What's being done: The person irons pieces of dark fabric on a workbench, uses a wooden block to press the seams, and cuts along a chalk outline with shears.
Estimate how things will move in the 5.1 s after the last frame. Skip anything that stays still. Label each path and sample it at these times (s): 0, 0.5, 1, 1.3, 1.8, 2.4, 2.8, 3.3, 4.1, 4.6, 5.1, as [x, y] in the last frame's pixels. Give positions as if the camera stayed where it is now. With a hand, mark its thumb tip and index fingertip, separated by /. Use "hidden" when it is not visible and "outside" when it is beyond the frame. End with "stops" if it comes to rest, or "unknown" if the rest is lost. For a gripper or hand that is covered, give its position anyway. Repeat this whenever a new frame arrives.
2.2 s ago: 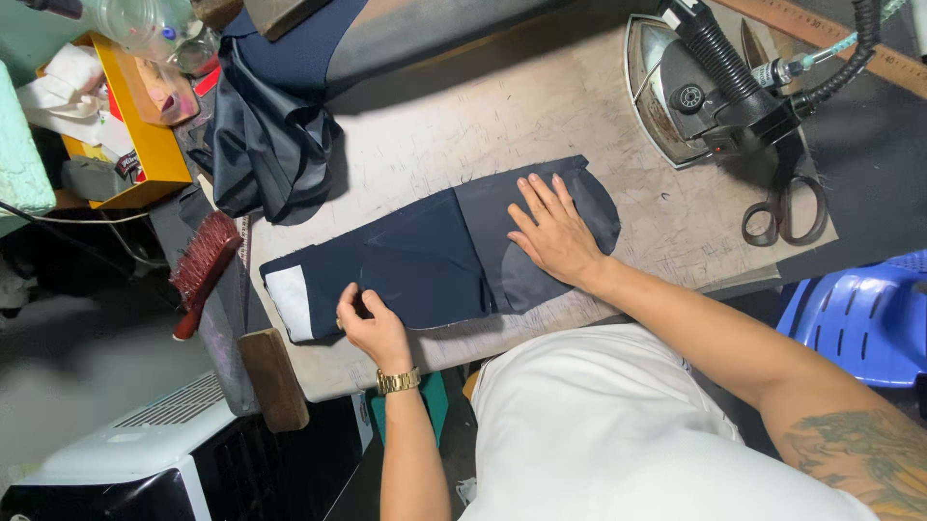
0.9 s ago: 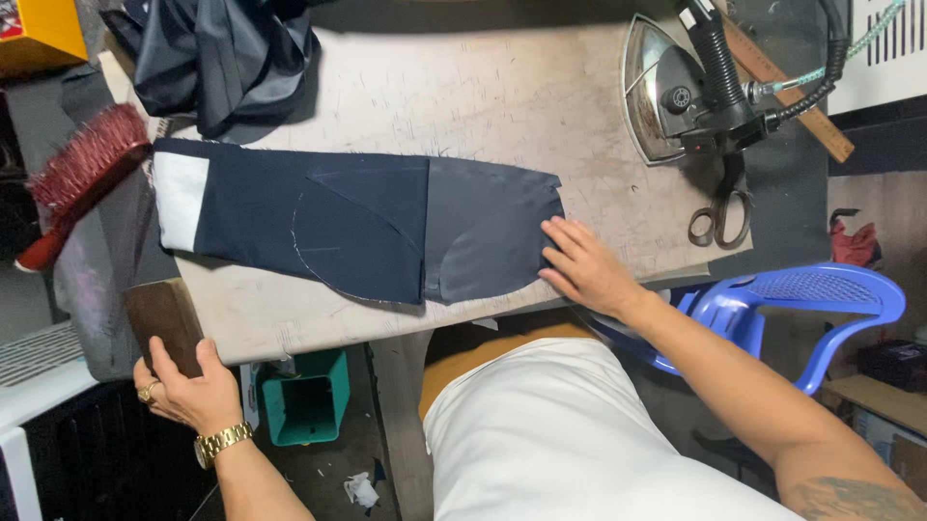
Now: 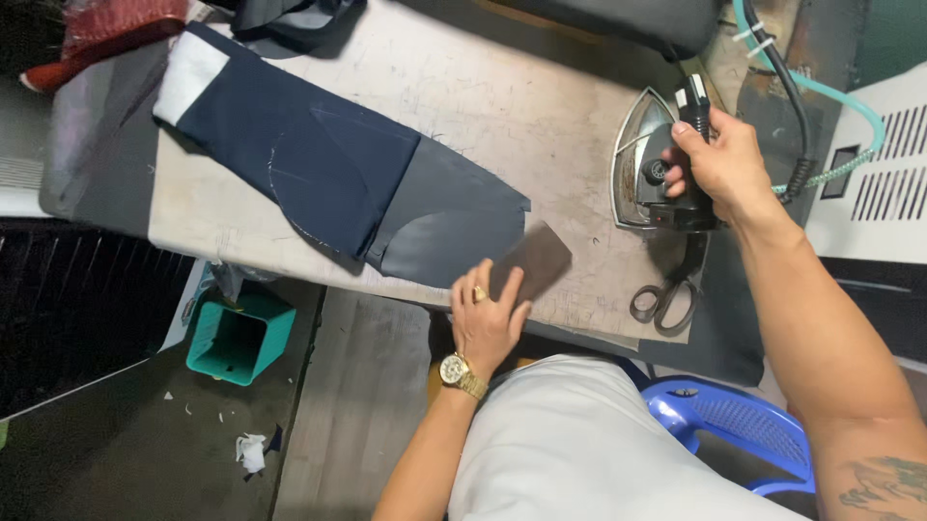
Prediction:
brown wooden pressing block: [529, 266] [394, 308] [347, 350] [353, 345] [389, 322] [471, 197] [520, 260] [456, 279] [323, 235] [364, 220] [439, 183]
steam iron: [666, 166] [501, 166] [450, 168] [463, 195] [530, 227] [578, 195] [615, 163] [520, 173] [465, 166] [487, 188] [528, 205]
left hand: [525, 297]/[514, 268] [421, 331]/[388, 319] [377, 358]/[344, 361] [383, 353]/[348, 356] [418, 329]/[384, 329] [484, 230]/[465, 209] [530, 291]/[516, 267] [463, 314]/[443, 287] [343, 266]/[307, 238] [383, 251]/[348, 219] [456, 216]/[430, 187]
right hand: [675, 123]/[687, 121] [501, 195]/[518, 163] [448, 214]/[455, 170] [469, 253]/[481, 203] [530, 302]/[547, 243] [567, 251]/[595, 211] [599, 169]/[645, 164] [501, 125]/[509, 134] [435, 122]/[464, 121] [468, 160]/[493, 148] [515, 180]/[533, 172]

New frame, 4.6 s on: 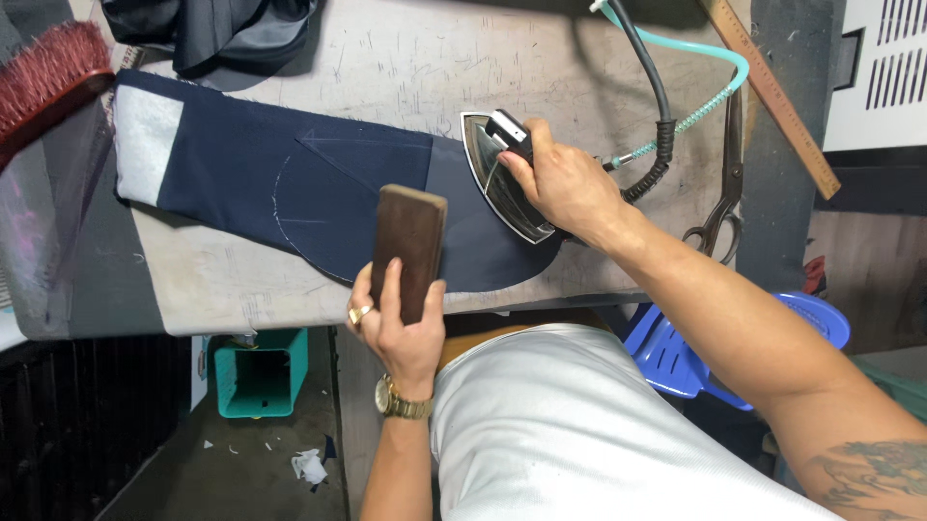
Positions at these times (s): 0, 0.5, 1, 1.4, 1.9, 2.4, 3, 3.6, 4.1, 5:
navy fabric piece with grey lining: [345, 191] [345, 191] [345, 191] [345, 191] [345, 191] [345, 191] [350, 195] [361, 186] [369, 182] [386, 173]
brown wooden pressing block: [407, 252] [474, 185] [536, 186] [606, 211] [581, 198] [525, 56] stops
steam iron: [519, 177] [568, 182] [618, 160] [681, 90] [688, 117] stops
large tailor's shears: [729, 195] [729, 195] [729, 195] [729, 195] [735, 199] [723, 247] [607, 301] [588, 275] [578, 275] [592, 267]
left hand: [440, 280]/[399, 261] [498, 218]/[468, 196] [554, 214]/[531, 199] [610, 243]/[596, 223] [570, 230]/[568, 199] [552, 194]/[560, 174] [556, 251]/[555, 239] stops
right hand: [509, 160]/[527, 137] [561, 168]/[573, 151] [615, 146]/[621, 125] [674, 56]/[682, 27] [712, 235]/[729, 214] [694, 285]/[697, 280] [615, 350]/[602, 350] [587, 326]/[579, 330] [573, 332]/[570, 313] [595, 326]/[586, 315]

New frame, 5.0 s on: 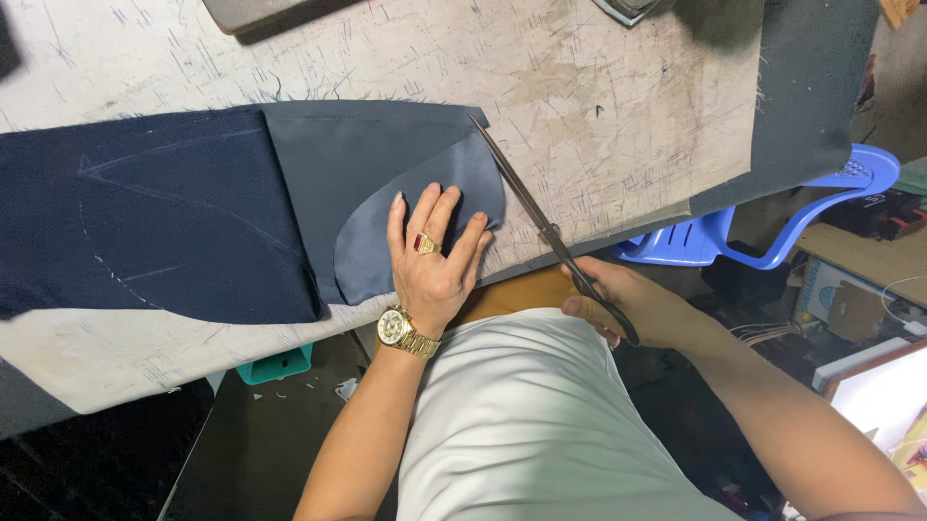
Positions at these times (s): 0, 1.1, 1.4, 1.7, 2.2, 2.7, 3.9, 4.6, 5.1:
navy fabric piece with grey lining: [203, 214] [222, 251] [222, 251] [222, 251] [222, 251] [204, 253] [249, 262] stops
large tailor's shears: [549, 233] [705, 214] [785, 153] [780, 56] [806, 63] [767, 68] [630, 218] [580, 202] [584, 201]
left hand: [486, 229]/[487, 216] [578, 223]/[555, 173] [554, 173]/[535, 130] [727, 315]/[733, 288] outside [461, 240]/[443, 198] [507, 227]/[504, 216] stops
right hand: [563, 307]/[554, 284] [685, 283]/[676, 264] [739, 206]/[785, 181] [733, 149]/[754, 118] [672, 154]/[685, 134] [735, 158]/[747, 126] [689, 251]/[697, 251] [640, 255]/[618, 224] [643, 255]/[638, 236]

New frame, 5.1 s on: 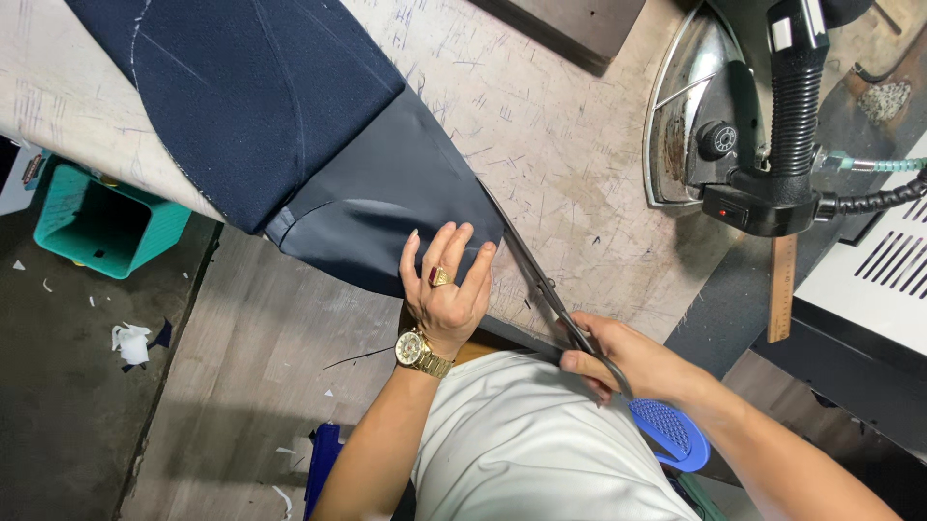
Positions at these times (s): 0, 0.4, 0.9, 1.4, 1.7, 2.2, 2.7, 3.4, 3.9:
navy fabric piece with grey lining: [268, 94] [265, 87] [265, 81] [262, 82] [264, 81] [264, 82] [267, 79] [233, 98] [233, 98]
large tailor's shears: [547, 287] [521, 250] [520, 238] [507, 223] [495, 203] [491, 196] [496, 195] [639, 293] [712, 344]
left hand: [484, 257]/[493, 246] [484, 255]/[493, 244] [481, 257]/[490, 247] [478, 257]/[487, 246] [478, 257]/[487, 249] [473, 258]/[482, 249] [483, 256]/[483, 238] [509, 256]/[504, 169] [530, 217]/[561, 189]
right hand: [557, 361]/[556, 349] [529, 324]/[529, 301] [533, 318]/[533, 300] [515, 303]/[521, 289] [507, 283]/[513, 268] [501, 277]/[508, 261] [503, 271]/[515, 272] [633, 362]/[626, 351] [667, 374]/[681, 381]

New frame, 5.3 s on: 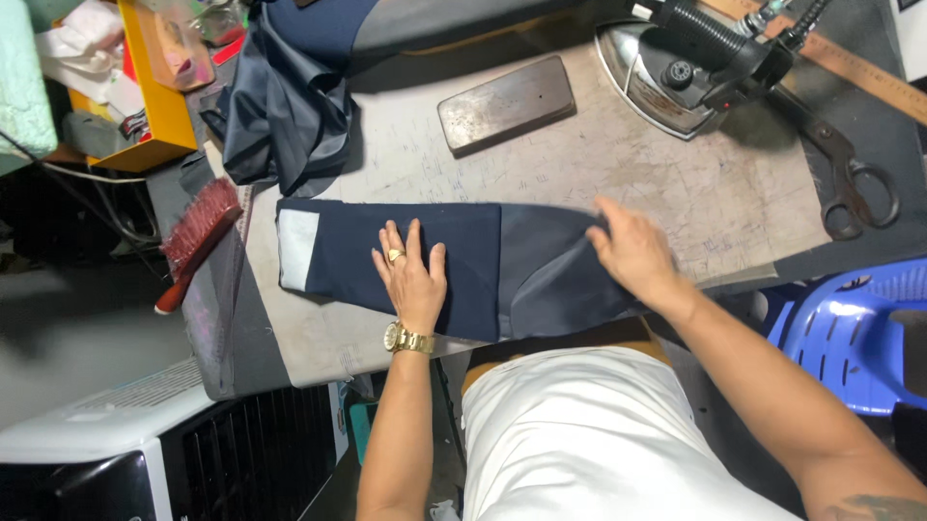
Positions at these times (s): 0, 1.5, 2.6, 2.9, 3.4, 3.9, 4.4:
navy fabric piece with grey lining: [456, 268] [442, 264] [435, 274] stops
steam iron: [684, 69] hidden [673, 114] stops
left hand: [438, 247]/[413, 222] [525, 247]/[525, 245] [487, 233]/[481, 217] [512, 238]/[504, 230] [492, 219]/[493, 215] [512, 235]/[523, 218] [515, 248]/[528, 224]

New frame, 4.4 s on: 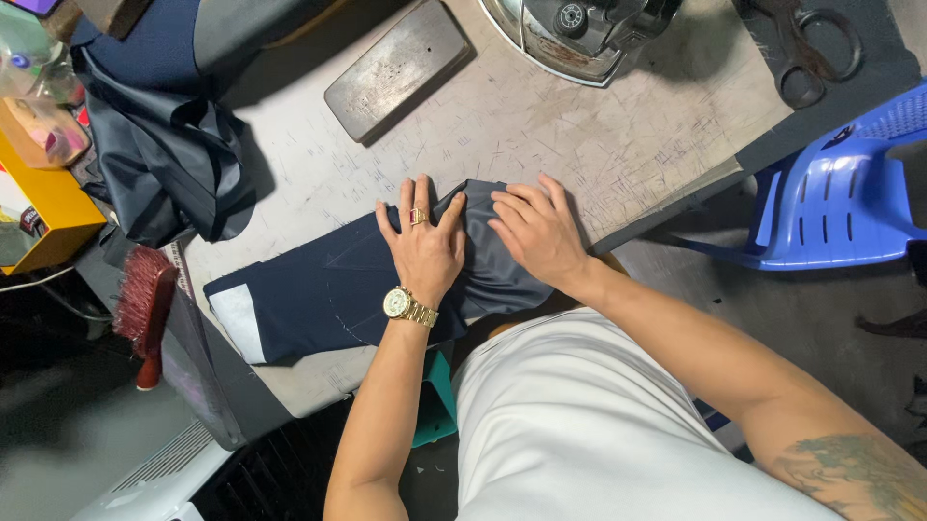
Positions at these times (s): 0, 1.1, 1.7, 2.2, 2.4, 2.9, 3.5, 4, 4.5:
left hand: [458, 225]/[462, 197] [467, 235]/[477, 212] [455, 217]/[462, 205] [443, 219]/[451, 203] [443, 221]/[452, 204] [447, 220]/[451, 202] [446, 219]/[449, 203] [449, 220]/[446, 206] [455, 224]/[447, 210]
right hand: [485, 223]/[495, 204] [478, 233]/[476, 223] [475, 238]/[474, 226] [487, 230]/[489, 213] [484, 234]/[485, 217] [480, 201]/[488, 192] [505, 182]/[503, 175] [478, 236]/[474, 226] [498, 229]/[494, 212]

